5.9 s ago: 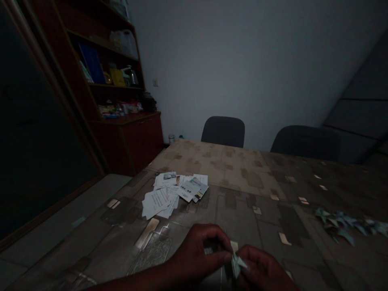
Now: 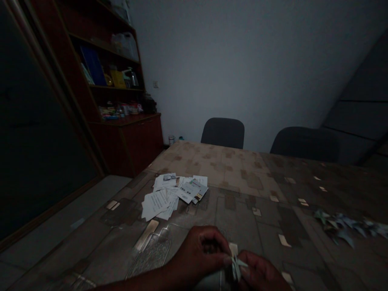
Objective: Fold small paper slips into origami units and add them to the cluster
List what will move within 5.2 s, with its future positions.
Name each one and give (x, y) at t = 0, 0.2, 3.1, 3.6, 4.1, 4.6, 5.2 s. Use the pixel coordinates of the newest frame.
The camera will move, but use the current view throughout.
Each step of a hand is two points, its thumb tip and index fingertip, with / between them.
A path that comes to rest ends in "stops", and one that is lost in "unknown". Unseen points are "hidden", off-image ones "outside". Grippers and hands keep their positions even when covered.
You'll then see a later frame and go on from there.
folded paper origami unit: (237, 265) hidden (236, 263) (235, 263) (237, 254) (237, 262) (237, 265)
left hand: (234, 266)/(228, 259) (232, 259)/(226, 253) (233, 270)/(231, 257) (228, 259)/(226, 263) (227, 251)/(225, 254) (228, 249)/(234, 252) (233, 252)/(230, 259)

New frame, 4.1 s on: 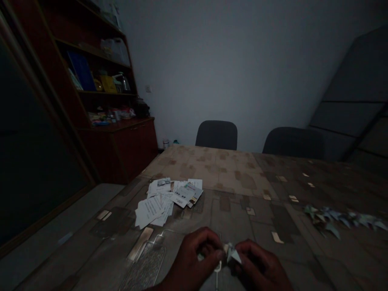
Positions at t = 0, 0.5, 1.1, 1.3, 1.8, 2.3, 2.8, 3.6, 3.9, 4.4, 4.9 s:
folded paper origami unit: (232, 255) (231, 262) (231, 265) (232, 267) (233, 253) (231, 252) (229, 252) (229, 255) stops
left hand: (222, 252)/(221, 256) (223, 250)/(229, 253) (227, 253)/(225, 260) (229, 256)/(223, 260) (222, 241)/(221, 250) (227, 255)/(225, 254) (223, 251)/(224, 259) (223, 255)/(223, 262) (225, 258)/(225, 258) (226, 261)/(225, 261) (226, 261)/(226, 259)
right hand: (236, 253)/(234, 266) (233, 264)/(233, 275) (233, 270)/(234, 280) (234, 270)/(233, 279) (233, 250)/(235, 267) (232, 251)/(232, 261) (237, 248)/(234, 253) (241, 255)/(232, 260) (235, 253)/(235, 264) (235, 257)/(235, 267) (233, 258)/(232, 267)

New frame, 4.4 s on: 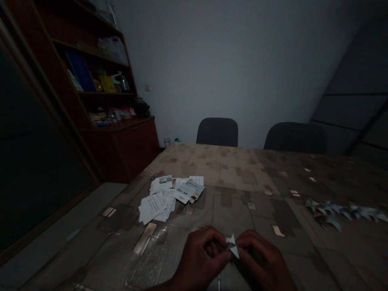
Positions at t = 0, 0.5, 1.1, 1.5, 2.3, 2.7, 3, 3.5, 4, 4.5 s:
folded paper origami unit: (233, 247) (233, 247) (232, 249) (232, 249) (232, 254) (233, 256) (232, 252) (231, 252) (232, 256) (227, 261)
left hand: (228, 254)/(226, 253) (228, 254)/(228, 251) (226, 255)/(226, 260) (224, 256)/(227, 259) (225, 252)/(227, 259) (226, 257)/(229, 262) (224, 257)/(227, 260) (223, 256)/(226, 260) (226, 258)/(227, 260) (218, 261)/(220, 257)
right hand: (237, 250)/(236, 259) (234, 251)/(233, 259) (233, 253)/(236, 264) (233, 256)/(237, 264) (236, 261)/(229, 247) (232, 264)/(228, 256) (233, 259)/(228, 244) (239, 251)/(233, 250) (237, 248)/(236, 255) (235, 257)/(233, 263)

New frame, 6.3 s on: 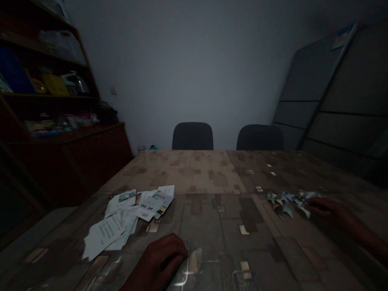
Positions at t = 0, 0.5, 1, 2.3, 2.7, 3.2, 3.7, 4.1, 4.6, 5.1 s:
folded paper origami unit: (305, 207) (298, 207) (292, 206) hidden hidden hidden hidden hidden hidden hidden
paper slip with bold dark print: (149, 209) (149, 209) (149, 209) (149, 209) (149, 209) (149, 210) (148, 211) (148, 211) (146, 212) (153, 224)
left hand: (181, 255)/(187, 263) (180, 255)/(186, 261) (180, 254)/(186, 262) (140, 216)/(145, 195) (148, 221)/(156, 208) (146, 222)/(154, 207) (144, 225)/(151, 214) (143, 219)/(148, 218) (141, 213)/(143, 213) (152, 220)/(156, 201)

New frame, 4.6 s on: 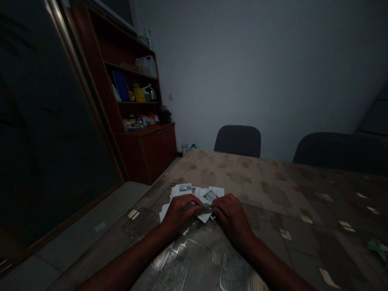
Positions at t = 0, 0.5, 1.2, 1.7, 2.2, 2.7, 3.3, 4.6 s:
paper slip with bold dark print: (206, 208) (222, 225) (255, 290) (247, 278) (253, 273) (253, 275) stops
left hand: (200, 207)/(201, 208) (219, 220)/(215, 200) outside/(239, 285) outside/(239, 280) outside outside outside outside
right hand: (212, 209)/(210, 211) (233, 211)/(227, 220) outside (262, 283)/outside (261, 278)/(268, 290) (263, 279)/(269, 290) (260, 273)/(266, 285) (259, 272)/(265, 285)

